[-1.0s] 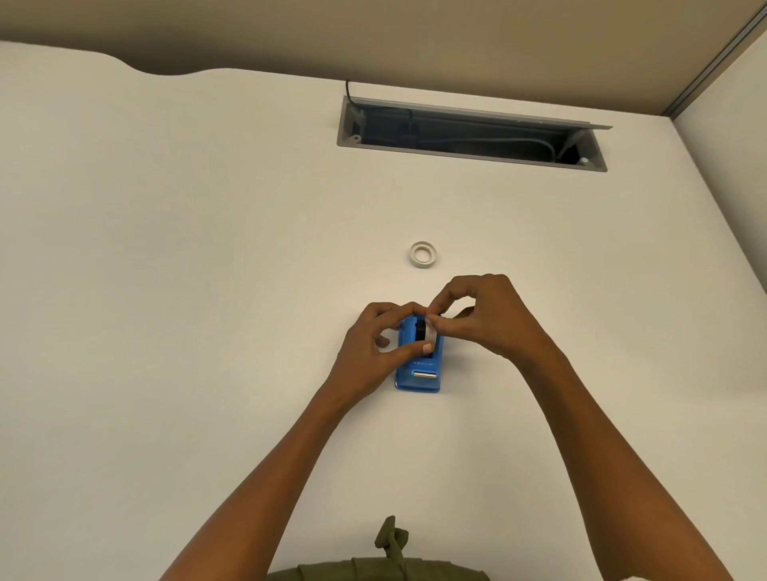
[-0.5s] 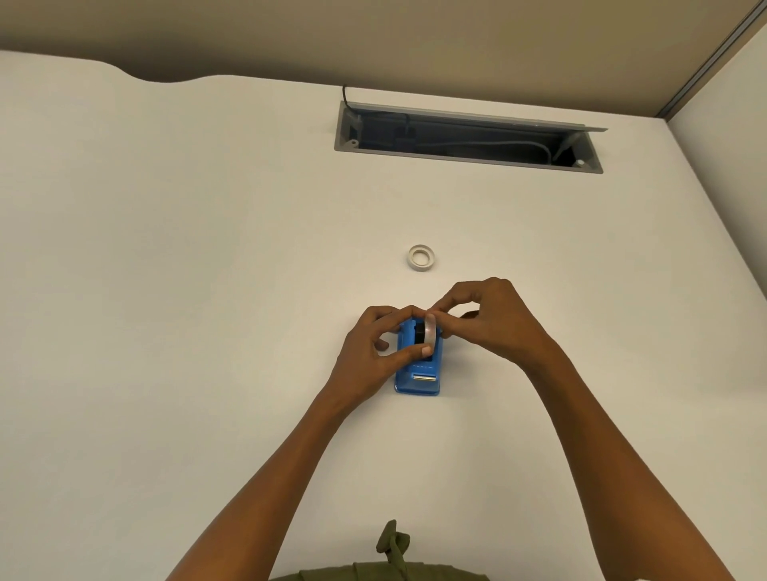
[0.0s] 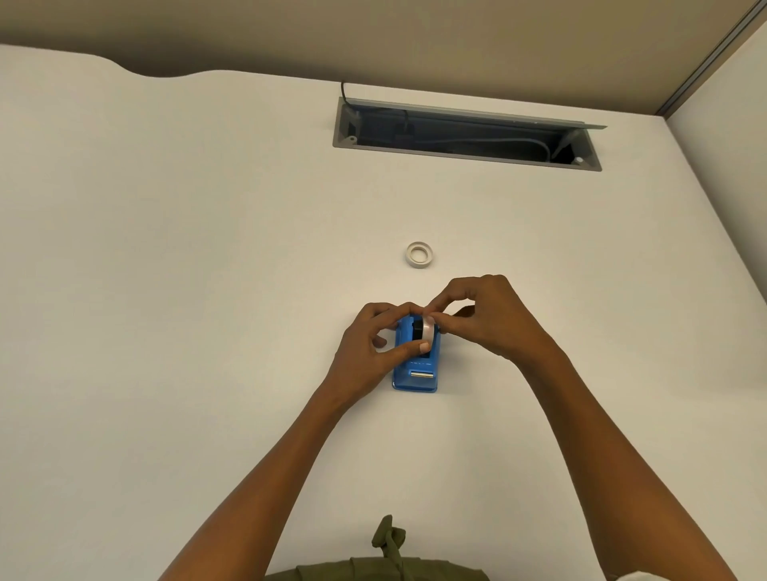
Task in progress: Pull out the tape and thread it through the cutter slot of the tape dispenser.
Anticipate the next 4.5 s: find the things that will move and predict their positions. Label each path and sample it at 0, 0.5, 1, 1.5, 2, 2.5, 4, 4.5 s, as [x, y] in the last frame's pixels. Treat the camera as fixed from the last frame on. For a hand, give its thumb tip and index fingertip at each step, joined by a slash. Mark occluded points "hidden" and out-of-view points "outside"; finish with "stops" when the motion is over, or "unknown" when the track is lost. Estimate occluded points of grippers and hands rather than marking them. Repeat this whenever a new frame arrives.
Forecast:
left hand: [431, 339]/[423, 306] [428, 339]/[419, 304] [427, 340]/[420, 305] [427, 339]/[419, 306] [426, 339]/[419, 305] [428, 340]/[422, 307] [420, 347]/[423, 305] [393, 351]/[417, 303]
right hand: [430, 316]/[426, 315] [428, 310]/[425, 311] [429, 319]/[427, 316] [424, 320]/[424, 316] [428, 316]/[428, 314] [428, 314]/[427, 312] [434, 333]/[433, 332] [431, 350]/[435, 343]

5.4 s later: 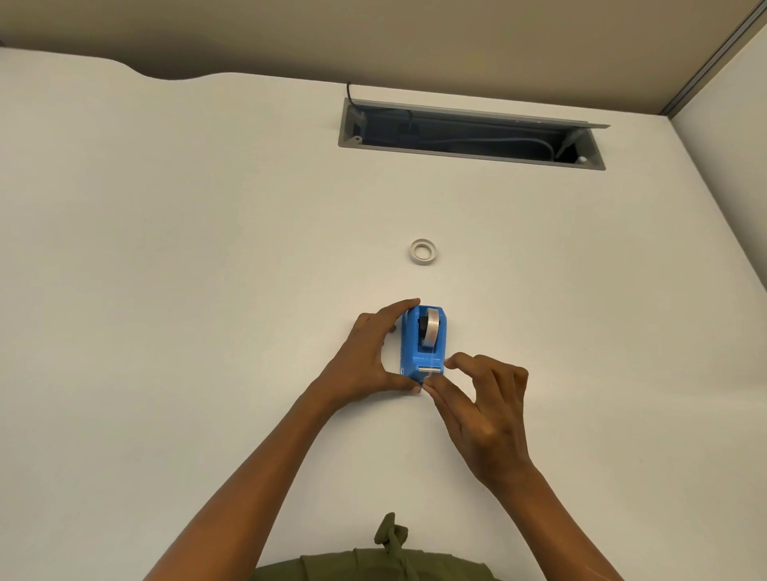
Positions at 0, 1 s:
right hand: [428, 381]/[437, 367] [439, 404]/[436, 384]

